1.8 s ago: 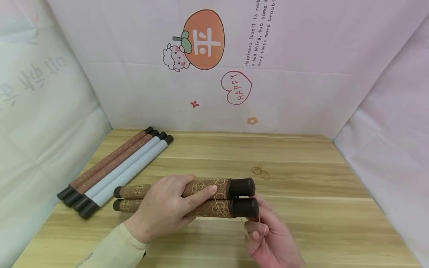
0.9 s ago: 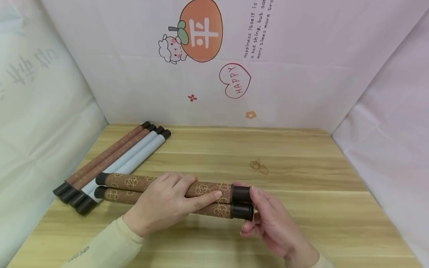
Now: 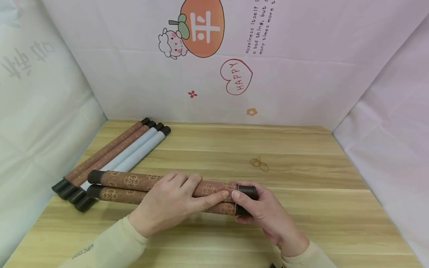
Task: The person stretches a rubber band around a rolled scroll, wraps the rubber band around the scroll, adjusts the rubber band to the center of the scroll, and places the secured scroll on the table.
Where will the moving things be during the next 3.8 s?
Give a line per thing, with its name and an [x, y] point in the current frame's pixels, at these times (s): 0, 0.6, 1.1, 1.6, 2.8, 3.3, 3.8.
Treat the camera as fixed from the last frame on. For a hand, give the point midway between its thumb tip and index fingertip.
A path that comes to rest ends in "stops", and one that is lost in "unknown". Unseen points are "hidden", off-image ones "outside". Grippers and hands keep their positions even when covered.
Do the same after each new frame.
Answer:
brown patterned scroll: [173, 194] [173, 195] [177, 197] [183, 199] [183, 199] [180, 199] [173, 200]
yellow rubber band: [235, 201] [234, 204] [235, 208] [237, 208] [230, 195] stops
left hand: [218, 190] [220, 195] [222, 199] [227, 202] [219, 193] [217, 192] [215, 188]
right hand: [237, 188] [234, 191] [235, 201] [240, 198] [232, 195] [231, 197] [243, 197]

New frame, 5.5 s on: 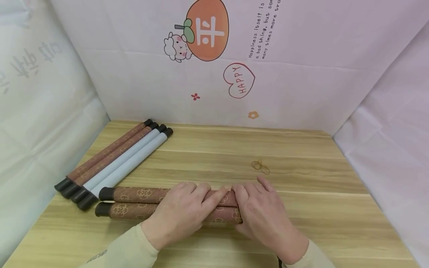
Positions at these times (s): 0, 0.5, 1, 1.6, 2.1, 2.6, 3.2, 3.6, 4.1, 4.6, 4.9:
brown patterned scroll: [182, 205] [191, 202] [187, 201] [190, 206] [196, 207] [194, 202] [194, 203] [192, 202] [189, 195] [191, 195] [192, 198]
yellow rubber band: [237, 205] [242, 203] [246, 201] hidden hidden [249, 202] [249, 199] [248, 196] [244, 187] [244, 186] [244, 190]
left hand: [222, 197] [198, 198] [186, 202] [189, 205] [194, 205] [190, 202] [190, 204] [187, 203] [181, 199] stops
right hand: [241, 205] [249, 203] [252, 202] [247, 208] [235, 209] [254, 202] [245, 206] [245, 197] [258, 194] [258, 200] [260, 198]

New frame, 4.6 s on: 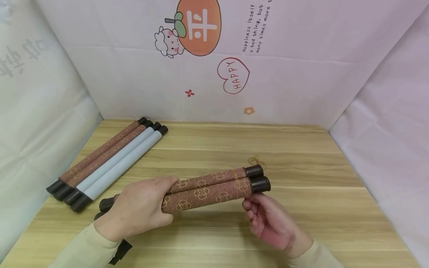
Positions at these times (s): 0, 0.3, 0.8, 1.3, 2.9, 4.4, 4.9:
brown patterned scroll: [186, 194] [186, 197] [189, 197] [190, 197] [182, 197] [199, 206] [194, 202]
yellow rubber band: [239, 184] [239, 188] [240, 188] [241, 189] [237, 190] hidden [235, 198]
left hand: [177, 198] [177, 200] [178, 200] [179, 198] [176, 197] [194, 205] [188, 202]

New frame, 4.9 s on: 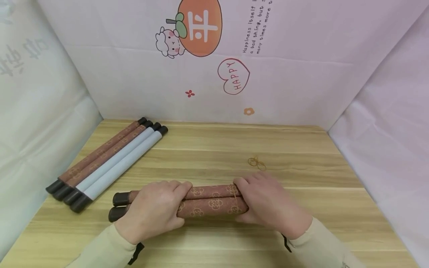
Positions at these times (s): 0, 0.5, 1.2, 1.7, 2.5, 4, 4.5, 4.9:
brown patterned scroll: [194, 202] [199, 204] [198, 202] [201, 203] [209, 205] stops
yellow rubber band: [235, 198] [231, 199] [225, 201] [227, 202] hidden hidden [219, 204] [218, 201]
left hand: [188, 202] [194, 204] [193, 202] [195, 203] [207, 208] [205, 206] [202, 204] [204, 208]
right hand: [241, 204] [223, 210] [230, 202] [231, 208] [210, 210] [217, 209] [222, 208] [219, 211]

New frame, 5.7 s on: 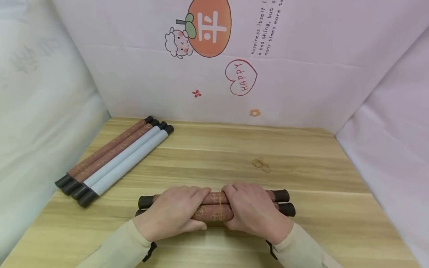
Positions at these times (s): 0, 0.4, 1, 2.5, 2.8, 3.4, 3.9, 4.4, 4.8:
brown patterned scroll: [215, 206] [203, 199] [174, 166] [161, 156] [161, 156] stops
yellow rubber band: [221, 205] [208, 198] [179, 165] [168, 153] [167, 152] [166, 153] stops
left hand: [212, 208] [202, 200] [175, 171] [166, 161] [165, 162] [162, 164] stops
right hand: [231, 207] [228, 197] [236, 192] [240, 198] [240, 197] [240, 199] [239, 200] [240, 199] [248, 194]

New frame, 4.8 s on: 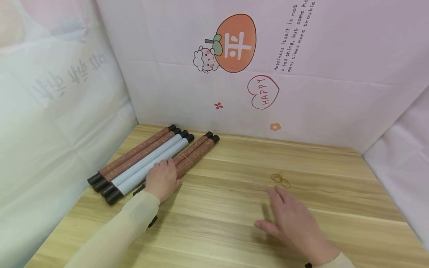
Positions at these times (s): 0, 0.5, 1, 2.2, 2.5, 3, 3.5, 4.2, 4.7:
yellow rubber band: [285, 182] [285, 182] [285, 179] [288, 180] [292, 178] [272, 178] [243, 204] [245, 209] [243, 209]
left hand: [181, 171] [205, 188] [221, 209] [227, 212] [228, 211] [237, 200] [247, 201] [244, 208] [238, 204]
right hand: [266, 205] [286, 188] [290, 180] [299, 173] [299, 171] [278, 179] [250, 203] [258, 203] [258, 203]

